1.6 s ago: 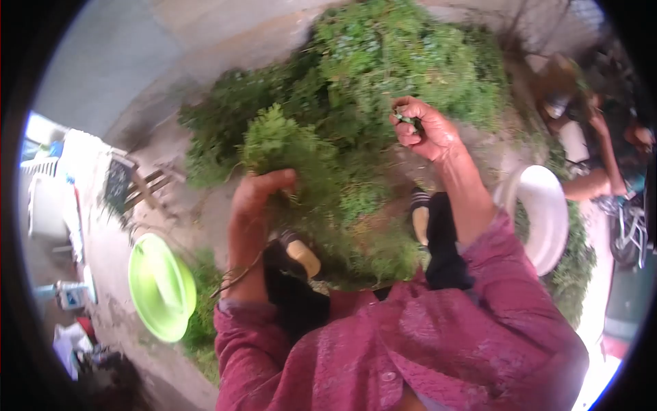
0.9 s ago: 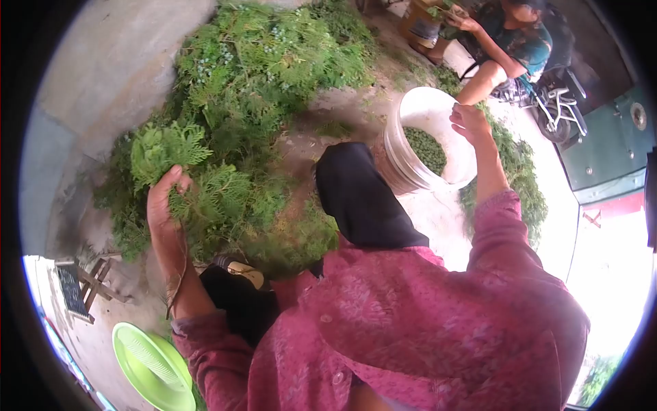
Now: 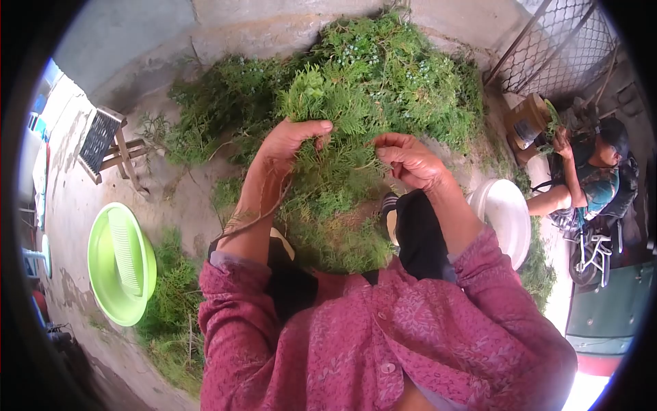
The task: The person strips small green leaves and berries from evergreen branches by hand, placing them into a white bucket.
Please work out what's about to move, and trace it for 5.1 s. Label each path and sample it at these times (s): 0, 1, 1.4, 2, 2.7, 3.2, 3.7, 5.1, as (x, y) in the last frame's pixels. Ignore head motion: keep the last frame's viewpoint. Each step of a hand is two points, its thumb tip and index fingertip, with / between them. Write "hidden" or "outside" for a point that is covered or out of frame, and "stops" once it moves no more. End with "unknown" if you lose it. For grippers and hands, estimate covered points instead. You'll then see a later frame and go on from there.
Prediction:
leafy evergreen branch with long stem: (318, 115) (322, 124) (318, 122) (328, 129) (368, 148) (367, 133) (371, 121) (382, 137)
left hand: (329, 124)/(331, 124) (328, 149)/(341, 150) (319, 137)/(329, 146) (330, 148)/(339, 149) (369, 174)/(375, 158) (374, 142)/(377, 141) (371, 119)/(371, 125) (387, 147)/(382, 140)
right hand: (382, 153)/(375, 145) (427, 126)/(419, 120) (383, 130)/(368, 130) (369, 136)/(370, 133) (511, 200)/(515, 196) (384, 130)/(382, 116) (393, 117)/(392, 117) (436, 106)/(427, 109)

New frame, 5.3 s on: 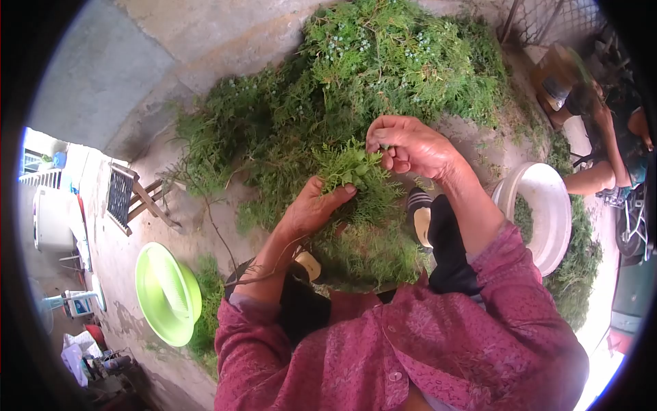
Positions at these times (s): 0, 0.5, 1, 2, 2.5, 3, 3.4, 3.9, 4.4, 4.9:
leafy evergreen branch with long stem: (354, 175) (353, 177) (355, 179) (348, 188) (346, 176) (342, 179) (349, 186) (305, 163) (322, 164) (334, 167)
handful of green berries: (388, 150) hidden hidden (399, 191) hidden hidden hidden (380, 187) (394, 150) hidden
left hand: (356, 188)/(359, 173) (355, 189)/(363, 189) (355, 193)/(361, 188) (357, 203)/(365, 201) (348, 182)/(355, 185) (350, 188)/(354, 185) (341, 198)/(336, 193) (312, 173)/(311, 170) (325, 177)/(328, 168) (334, 176)/(333, 168)
right hand: (379, 134)/(376, 139) (376, 164)/(377, 164) (381, 146)/(376, 143) (371, 185)/(378, 196) (368, 149)/(365, 150) (351, 182)/(365, 168) (360, 192)/(365, 183) (367, 175)/(370, 194) (377, 129)/(373, 141) (355, 169)/(357, 174)

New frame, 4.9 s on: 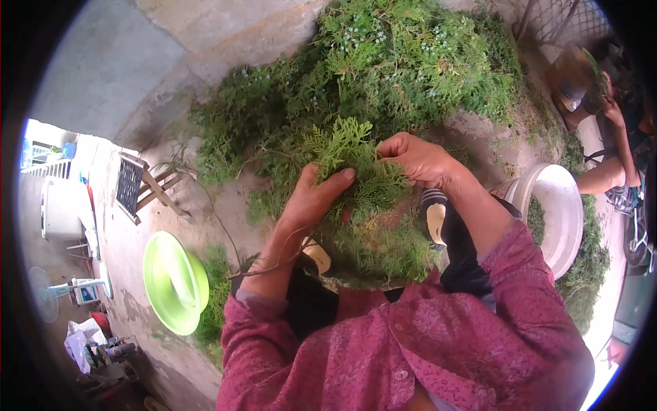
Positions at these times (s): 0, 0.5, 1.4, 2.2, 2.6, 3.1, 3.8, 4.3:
leafy evergreen branch with long stem: (349, 159) (350, 174) (355, 177) (353, 170) (348, 166) (352, 184) (355, 178) (344, 175)
left hand: (349, 169)/(349, 160) (354, 187)/(357, 174) (355, 183)/(355, 175) (360, 183)/(362, 178) (356, 179)/(359, 179) (357, 195)/(360, 197) (363, 190)/(368, 188) (349, 185)/(353, 184)
right hand: (371, 162)/(372, 168) (359, 191)/(358, 193) (371, 175)/(365, 170) (370, 174)/(365, 172) (370, 176)/(363, 169) (370, 184)/(363, 183) (375, 186)/(367, 179) (360, 181)/(355, 177)

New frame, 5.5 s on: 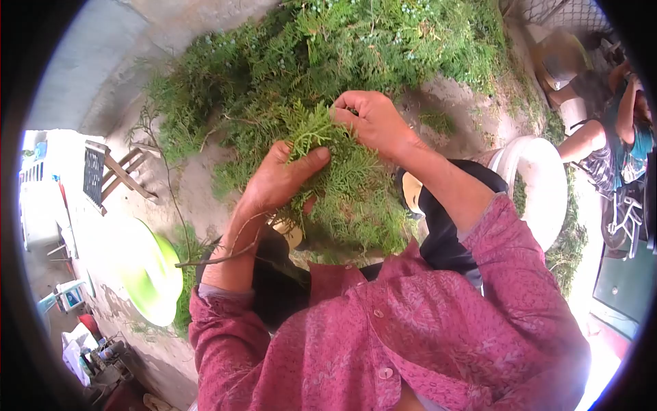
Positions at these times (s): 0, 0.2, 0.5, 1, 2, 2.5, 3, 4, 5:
leafy evergreen branch with long stem: (320, 142) (320, 139) (271, 100) (265, 101) (269, 113) (309, 120) (211, 127) hidden hidden
left hand: (327, 149)/(332, 146) (316, 150)/(323, 144) (271, 103)/(278, 107) (255, 116)/(241, 85) (279, 135)/(281, 96) (291, 129)/(297, 99) (182, 127)/(220, 118) (220, 334)/(208, 330) (329, 164)/(312, 157)
right hand: (329, 114)/(335, 114) (353, 86)/(352, 95) (367, 73)/(355, 82) (586, 131)/(581, 132) (287, 164)/(275, 131) (340, 200)/(348, 185) (541, 221)/(543, 213) (531, 166)/(530, 155) (434, 90)/(445, 90)

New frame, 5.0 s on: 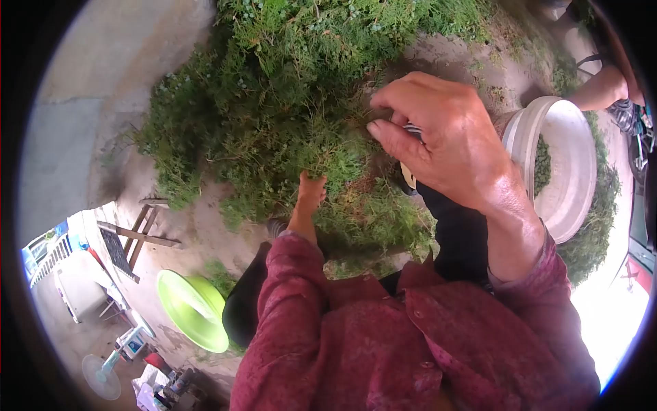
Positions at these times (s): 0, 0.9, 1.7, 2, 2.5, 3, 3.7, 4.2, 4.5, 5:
small evergreen sprig: (323, 159) (216, 150) (214, 132) (170, 183) (167, 200) (160, 195) (175, 208) (174, 214) (167, 235) (178, 223)
left hand: (324, 177)/(306, 171) (219, 230)/(233, 229) (179, 243)/(184, 221) (196, 243)/(179, 203) (193, 217)/(190, 204) (186, 229)/(184, 217) (204, 232)/(213, 225) (194, 247)/(200, 241) (197, 251)/(202, 238) (219, 243)/(220, 236)
right hand: (388, 127)/(407, 120) (273, 223)/(287, 205) (195, 184)/(207, 171) (224, 227)/(224, 216) (210, 275)/(210, 260) (196, 281)/(198, 256) (207, 232)/(201, 219) (222, 215)/(214, 210) (184, 256)/(181, 244) (197, 256)/(194, 245)

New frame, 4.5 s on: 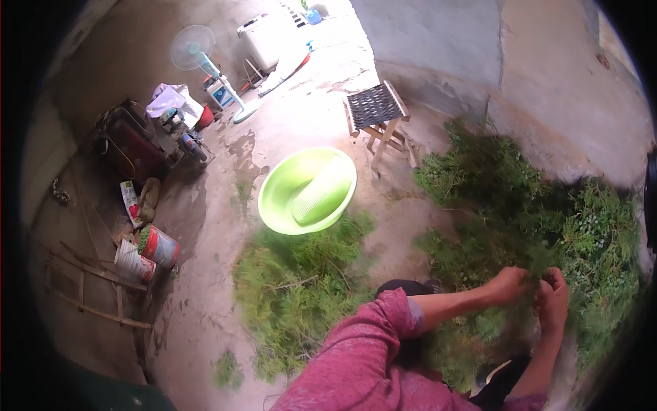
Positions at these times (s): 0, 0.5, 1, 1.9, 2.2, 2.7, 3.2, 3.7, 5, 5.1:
small evergreen sprig: (540, 259) (542, 264) (542, 277) (540, 249) (540, 243) (539, 250) (536, 258) (537, 265) stops
handful of green berries: hidden hidden hidden (576, 296) (567, 294) (557, 295) hidden hidden (551, 308) (564, 299)
left hand: (530, 282)/(530, 281) (524, 291)/(522, 288) (532, 294)/(524, 298) (526, 263)/(528, 262) (525, 261)/(528, 264) (534, 264)/(530, 269) (531, 287)/(531, 281) (538, 290)/(534, 292) (531, 290)/(529, 288) (530, 292)/(528, 290)
right hand: (542, 281)/(543, 276) (533, 286)/(536, 281) (547, 280)/(546, 292) (583, 286)/(582, 276) (576, 281)/(570, 276) (567, 279)/(556, 277) (538, 293)/(533, 283) (542, 297)/(540, 280) (558, 296)/(553, 281) (570, 288)/(566, 277)

